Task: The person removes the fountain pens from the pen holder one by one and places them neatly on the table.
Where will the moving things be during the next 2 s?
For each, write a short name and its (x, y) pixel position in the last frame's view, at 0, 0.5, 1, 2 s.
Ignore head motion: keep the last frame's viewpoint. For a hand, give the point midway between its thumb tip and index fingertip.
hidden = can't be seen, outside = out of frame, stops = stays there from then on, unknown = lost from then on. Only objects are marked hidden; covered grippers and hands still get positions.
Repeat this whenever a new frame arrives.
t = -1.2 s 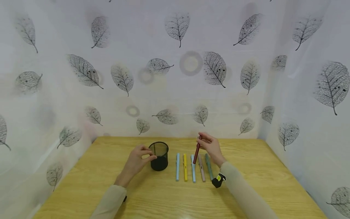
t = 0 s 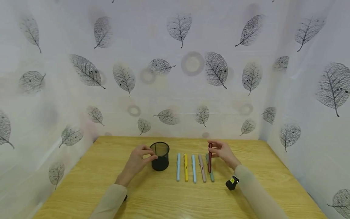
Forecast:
dark red fountain pen: (210, 158) (214, 162) (217, 167) (219, 169)
right hand: (208, 145) (210, 150) (211, 156) (213, 158)

